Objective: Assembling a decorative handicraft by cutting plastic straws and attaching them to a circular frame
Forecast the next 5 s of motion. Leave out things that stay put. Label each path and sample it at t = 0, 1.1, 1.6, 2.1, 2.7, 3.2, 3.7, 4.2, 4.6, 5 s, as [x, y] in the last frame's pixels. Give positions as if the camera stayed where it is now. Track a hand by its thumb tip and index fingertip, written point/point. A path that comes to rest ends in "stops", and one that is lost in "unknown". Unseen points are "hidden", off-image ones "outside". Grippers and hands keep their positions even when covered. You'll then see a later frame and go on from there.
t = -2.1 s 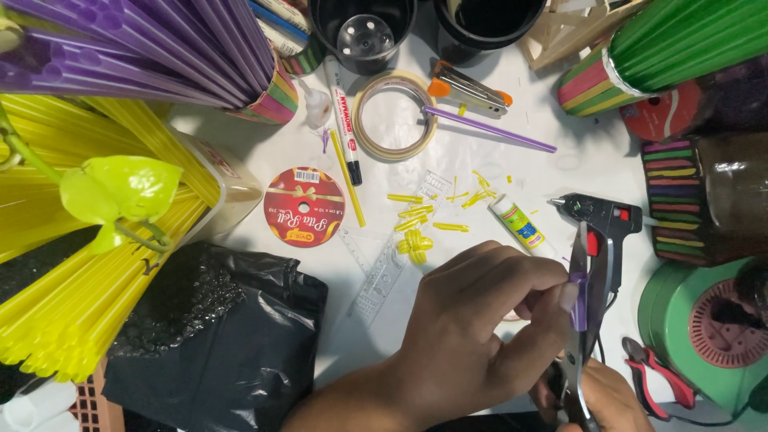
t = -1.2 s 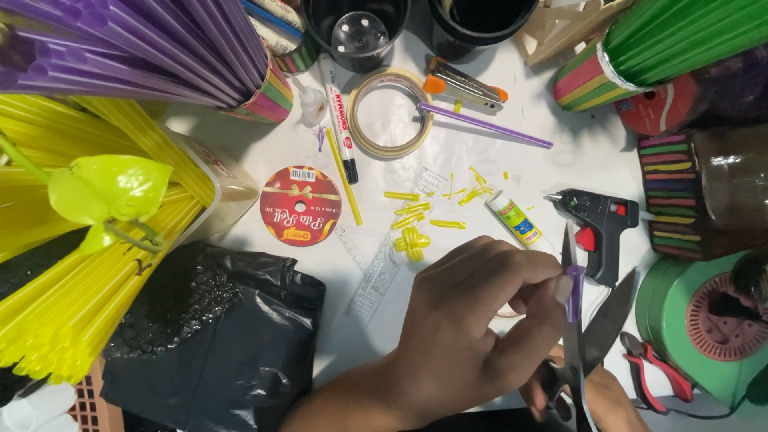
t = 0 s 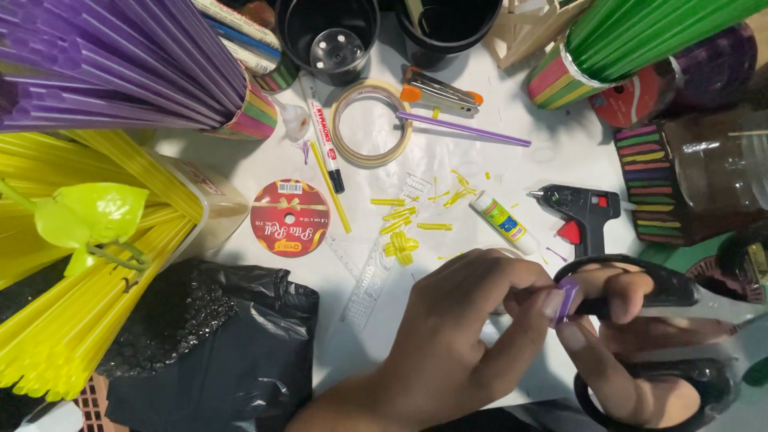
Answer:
black-handled scissors: [718, 328] [561, 349] hidden hidden [564, 341] [566, 346] [564, 344] [562, 346] [565, 346] [572, 351]
short purple straw piece: [565, 301] [547, 268] [556, 265] [563, 267] [566, 268] [568, 267] [563, 271] [558, 277] stops
left hand: [554, 298]/[545, 296] [528, 275]/[522, 273] [542, 273]/[536, 271] [545, 276]/[543, 276] [551, 277]/[545, 279] [553, 277]/[548, 281] [549, 280]/[546, 280] [547, 284]/[544, 287] stops
right hand: [564, 327]/[614, 313] [539, 394]/[528, 383] unknown

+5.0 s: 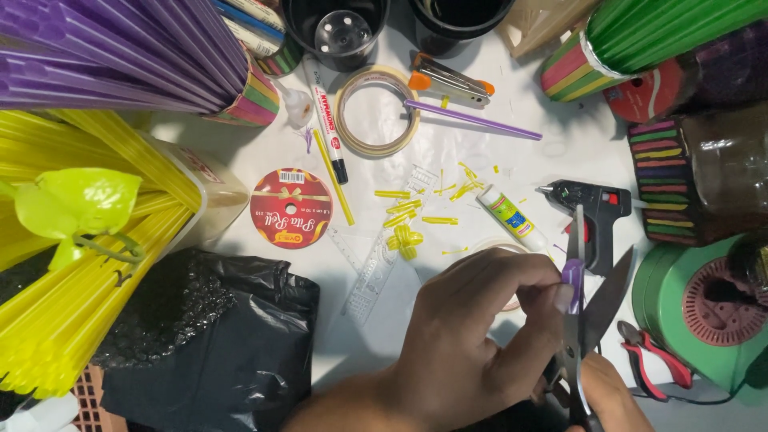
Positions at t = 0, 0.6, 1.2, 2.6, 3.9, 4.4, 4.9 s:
short purple straw piece: [574, 286] [581, 283] [584, 283] [583, 277] [572, 271] [553, 254] [562, 271]
left hand: [560, 293]/[554, 295] [564, 291]/[563, 289] [568, 297]/[561, 299] [565, 289]/[560, 289] [560, 278]/[556, 281] [541, 272]/[550, 250] [554, 293]/[546, 273]
right hand: [566, 415]/[541, 397] [553, 399]/[542, 395] [559, 391]/[544, 344] [544, 375]/[553, 373] [570, 417]/[536, 336] [570, 415]/[532, 382] [576, 415]/[534, 382]

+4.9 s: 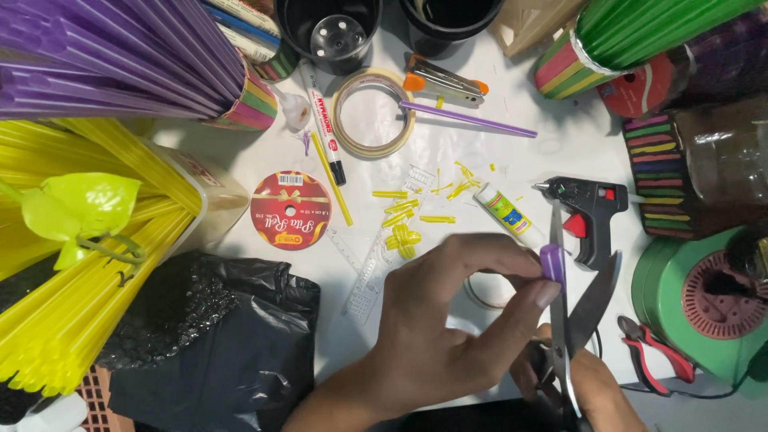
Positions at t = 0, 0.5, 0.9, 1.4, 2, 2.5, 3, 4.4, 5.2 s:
short purple straw piece: [552, 264] [554, 263] [570, 272] [573, 273] [570, 271] [560, 268] [555, 266] [566, 283] [566, 284]
left hand: [544, 286]/[536, 267] [545, 286]/[535, 280] [555, 295]/[554, 294] [547, 301]/[556, 299] [557, 296]/[530, 312] [546, 290]/[538, 296] [546, 291]/[517, 301] [552, 288]/[549, 288] [550, 285]/[545, 286]
right hand: [572, 408]/[533, 378] [572, 412]/[533, 381] [567, 413]/[530, 382] [563, 418]/[528, 384] [568, 421]/[531, 387] [564, 418]/[537, 392] [564, 415]/[546, 396] [573, 421]/[541, 394] [570, 417]/[539, 386]

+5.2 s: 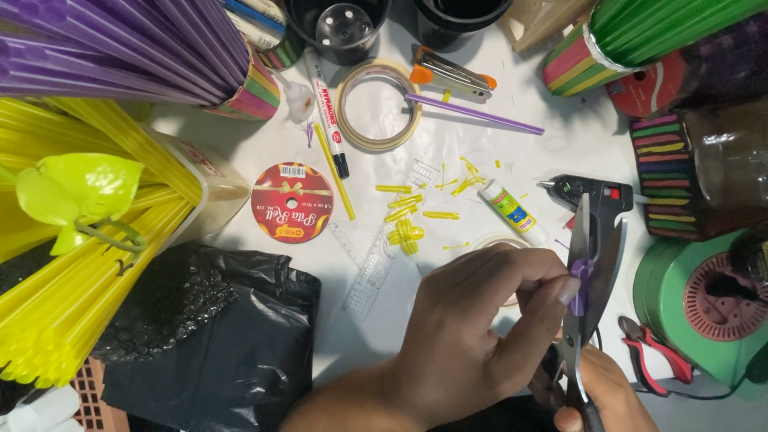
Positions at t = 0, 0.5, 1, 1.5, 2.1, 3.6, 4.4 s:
black-handled scissors: [572, 342] [580, 341] [580, 340] [583, 341] [579, 354] [732, 367] outside
short purple straw piece: [580, 286] [589, 293] [590, 295] [590, 301] [586, 287] [591, 294] [603, 295]
left hand: [563, 286]/[558, 286] [572, 294]/[567, 290] [576, 297]/[571, 292] [579, 303]/[571, 303] [571, 283]/[567, 289] [571, 290]/[561, 294] [595, 312]/[588, 307]
right hand: [574, 418]/[540, 386] [580, 423]/[556, 346] [575, 420]/[538, 350] [579, 411]/[534, 356] outside/[536, 362] [598, 382]/[623, 352] [588, 310]/[640, 308]

